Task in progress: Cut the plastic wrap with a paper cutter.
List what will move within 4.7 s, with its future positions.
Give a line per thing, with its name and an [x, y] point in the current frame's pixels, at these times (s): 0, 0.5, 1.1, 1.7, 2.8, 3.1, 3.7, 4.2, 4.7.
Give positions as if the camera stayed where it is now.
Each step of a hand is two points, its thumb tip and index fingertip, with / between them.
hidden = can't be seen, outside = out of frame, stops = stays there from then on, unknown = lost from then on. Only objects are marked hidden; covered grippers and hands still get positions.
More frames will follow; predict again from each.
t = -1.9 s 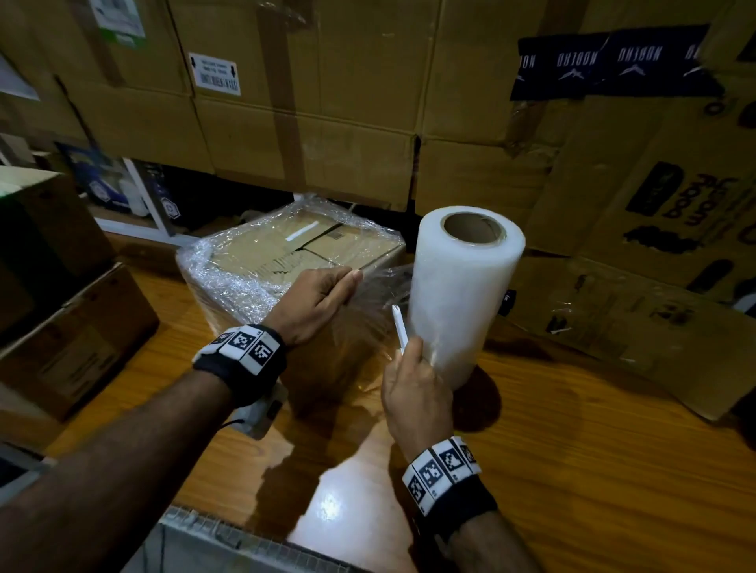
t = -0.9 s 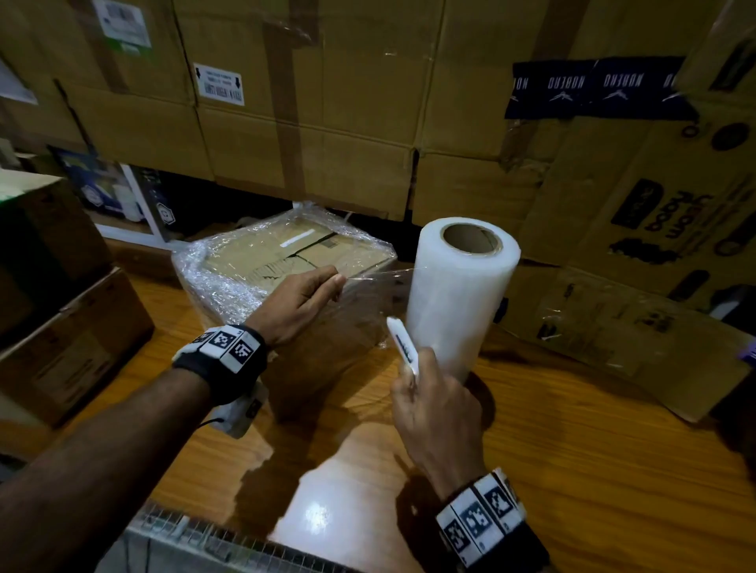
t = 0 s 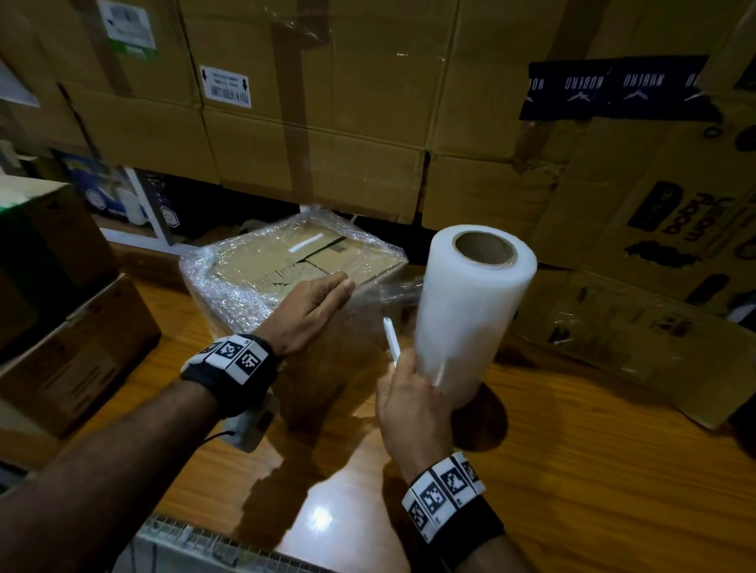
white paper cutter: [393, 344] [403, 407] [383, 398] [378, 396] [344, 405] [344, 420] [349, 471] [331, 429] [328, 426]
clear plastic wrap sheet: [360, 321] [355, 323] [348, 326] [343, 332] [305, 339] [302, 342] [298, 349] [283, 346] [276, 345]
left hand: [349, 284]/[339, 311] [339, 283]/[330, 306] [327, 285]/[316, 307] [333, 317]/[317, 314] [293, 305]/[285, 317] [293, 309]/[281, 319] [289, 301]/[280, 319] [279, 298]/[264, 317] [280, 296]/[256, 318]
right hand: [387, 366]/[393, 364] [396, 423]/[402, 411] [379, 410]/[387, 406] [372, 415]/[383, 411] [337, 423]/[351, 417] [340, 438]/[353, 428] [345, 490]/[355, 487] [323, 448]/[337, 446] [320, 445]/[332, 445]

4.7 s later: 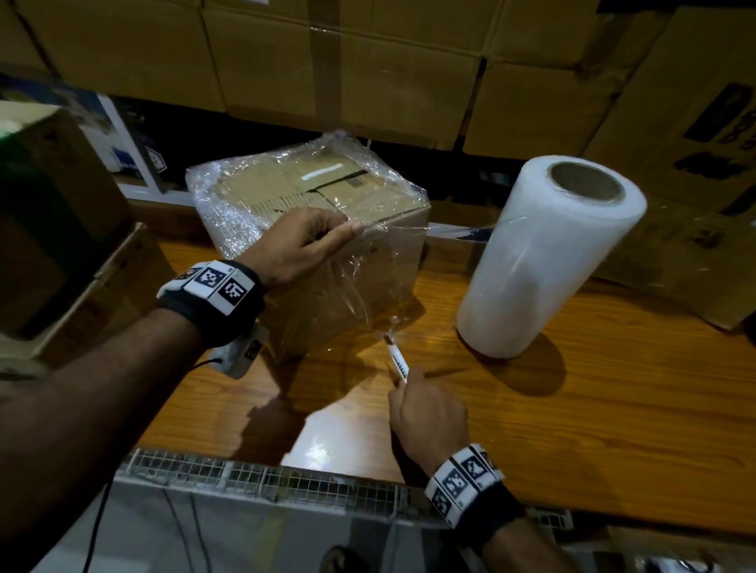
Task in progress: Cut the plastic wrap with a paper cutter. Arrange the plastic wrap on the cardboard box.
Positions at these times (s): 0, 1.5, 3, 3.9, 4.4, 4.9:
white paper cutter: [399, 362] [503, 418] [507, 426] stops
plastic-wrapped cardboard box: [314, 239] [314, 239] [314, 239] [330, 233] [351, 228] [391, 243]
clear plastic wrap sheet: [359, 281] [364, 283] [317, 258] [323, 247] [370, 247] [413, 281]
left hand: [357, 227]/[334, 254] [379, 280]/[367, 213] [325, 297]/[237, 292] [309, 335]/[295, 336] [311, 276]/[251, 243] [370, 328]/[338, 292]
right hand: [398, 380]/[407, 379] [505, 429]/[503, 409] [459, 315]/[447, 252] [381, 234]/[373, 208] [451, 261]/[452, 254] [470, 333]/[478, 316]

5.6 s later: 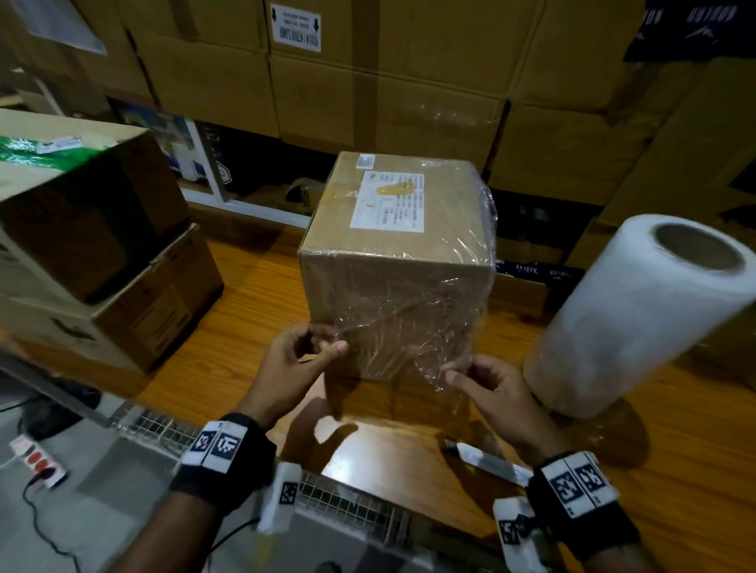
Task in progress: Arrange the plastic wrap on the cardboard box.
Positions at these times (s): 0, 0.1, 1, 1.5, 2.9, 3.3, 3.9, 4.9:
clear plastic wrap sheet: [402, 310] [401, 312] [400, 317] [401, 315] [401, 312] [407, 262] [405, 258] [403, 257]
left hand: [341, 346]/[336, 339] [342, 348]/[340, 351] [327, 388]/[314, 351] [336, 342]/[331, 354] [331, 335]/[328, 316] [317, 295]/[311, 294] [355, 254]/[347, 162] [345, 268]/[332, 186]
right hand: [452, 376]/[444, 372] [455, 381]/[449, 384] [465, 379]/[462, 381] [463, 373]/[458, 382] [445, 363]/[458, 325] [481, 312]/[481, 283] [461, 299]/[491, 263] [480, 306]/[531, 307]

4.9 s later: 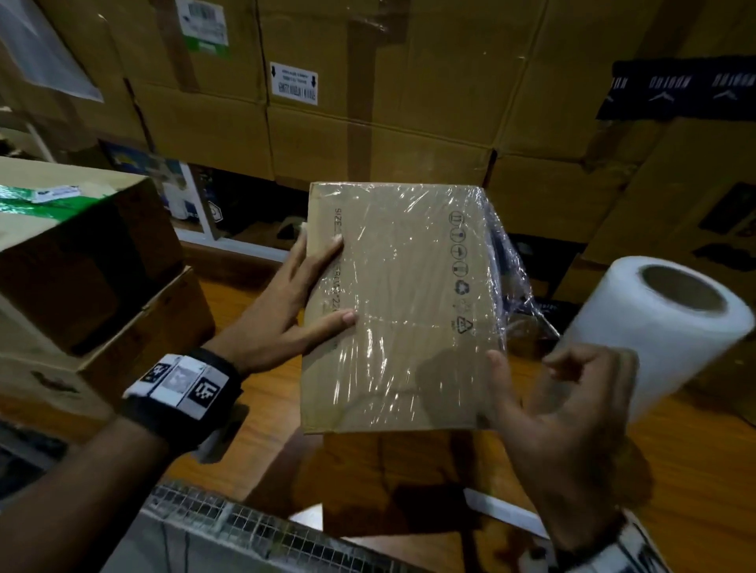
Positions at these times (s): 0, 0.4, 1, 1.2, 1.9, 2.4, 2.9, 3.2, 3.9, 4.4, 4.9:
plastic-wrapped cardboard box: [402, 307] [399, 304] [399, 305] [398, 303] [399, 305] [400, 311] [396, 310] [401, 313] [419, 319] [398, 333] [375, 332]
clear plastic wrap sheet: [411, 305] [408, 302] [407, 302] [406, 300] [407, 303] [408, 307] [405, 307] [409, 310] [426, 316] [409, 331] [394, 348]
left hand: [352, 315]/[338, 235] [346, 311]/[338, 243] [359, 349]/[339, 246] [361, 345]/[336, 242] [364, 349]/[336, 243] [362, 361]/[332, 248] [358, 359]/[335, 250] [393, 363]/[374, 256] [391, 380]/[336, 286] [343, 390]/[294, 303] [318, 381]/[263, 321]
right hand: [490, 354]/[540, 354] [396, 339]/[390, 282] [468, 289]/[465, 223] [449, 333]/[456, 257] [420, 331]/[428, 253] [400, 311]/[394, 248] [427, 449]/[433, 307] [436, 453]/[436, 316] [512, 347]/[526, 294] [454, 399]/[464, 328] [360, 431]/[371, 403]

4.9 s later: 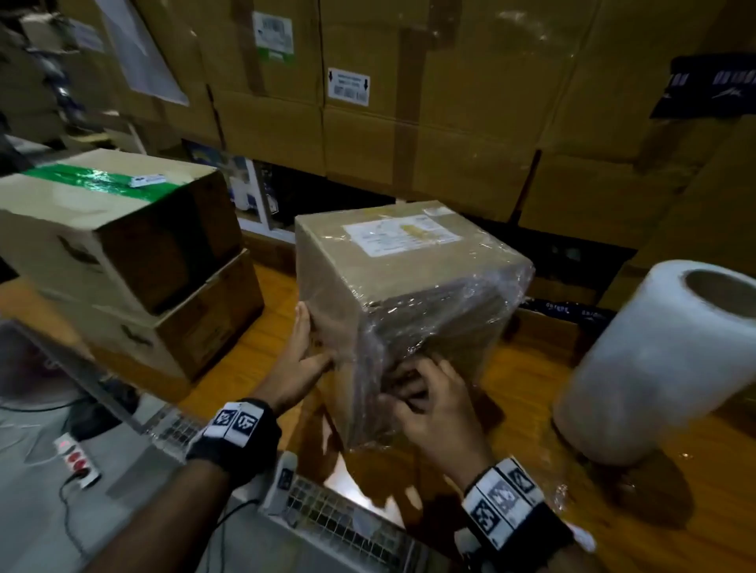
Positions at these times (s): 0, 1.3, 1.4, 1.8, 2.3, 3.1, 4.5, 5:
plastic-wrapped cardboard box: [402, 313] [392, 318] [390, 320] [386, 319] [387, 321] [388, 319] [377, 316] [412, 300]
clear plastic wrap sheet: [419, 331] [404, 341] [402, 342] [386, 335] [390, 334] [388, 331] [385, 325] [402, 311]
left hand: [347, 354]/[304, 297] [362, 388]/[334, 300] [357, 388]/[335, 302] [343, 373]/[337, 287] [348, 366]/[355, 309] [368, 398]/[355, 329] [363, 316]/[336, 256] [324, 328]/[325, 303]
right hand: [381, 403]/[393, 378] [385, 502]/[361, 434] [396, 495]/[378, 439] [409, 354]/[399, 287] [425, 431]/[404, 404] [422, 379]/[412, 317] [433, 374]/[457, 345] [445, 310]/[466, 247]

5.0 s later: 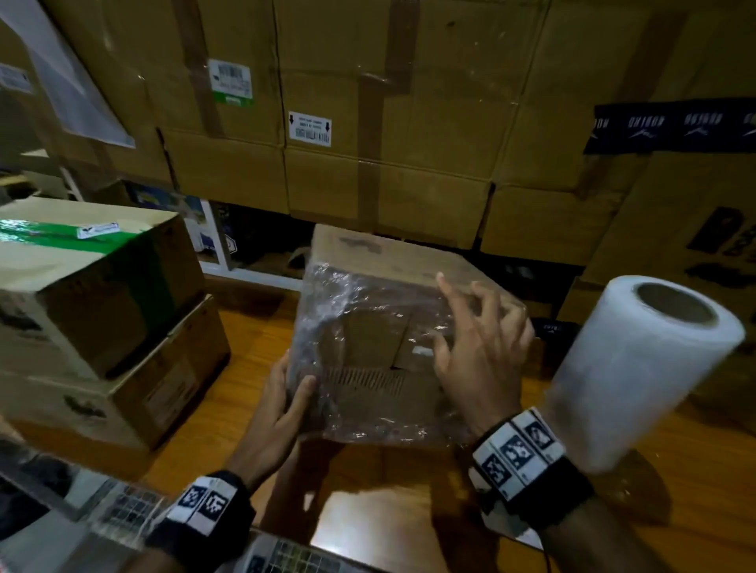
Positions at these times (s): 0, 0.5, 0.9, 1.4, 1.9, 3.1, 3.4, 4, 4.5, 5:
plastic-wrapped cardboard box: [399, 337] [381, 342] [386, 361] [400, 367] [398, 362] [409, 354] [406, 350] [415, 349] stops
clear plastic wrap sheet: [390, 348] [379, 355] [386, 368] [400, 367] [398, 362] [409, 354] [406, 350] [415, 349] stops
left hand: [312, 376]/[308, 347] [333, 355]/[318, 298] [311, 332]/[270, 272] [321, 288]/[326, 260] [327, 282]/[329, 259] [334, 275]/[331, 255] [337, 275]/[332, 246] [399, 338]/[394, 283] [425, 321]/[413, 269] [402, 298]/[373, 244]
right hand: [432, 343]/[446, 281] [429, 368]/[441, 306] [449, 342]/[485, 276] [425, 326]/[428, 264] [397, 327]/[408, 266] [432, 391]/[425, 345] [457, 315]/[469, 249] [462, 317]/[469, 253] [465, 317]/[469, 256] [458, 315]/[465, 250]

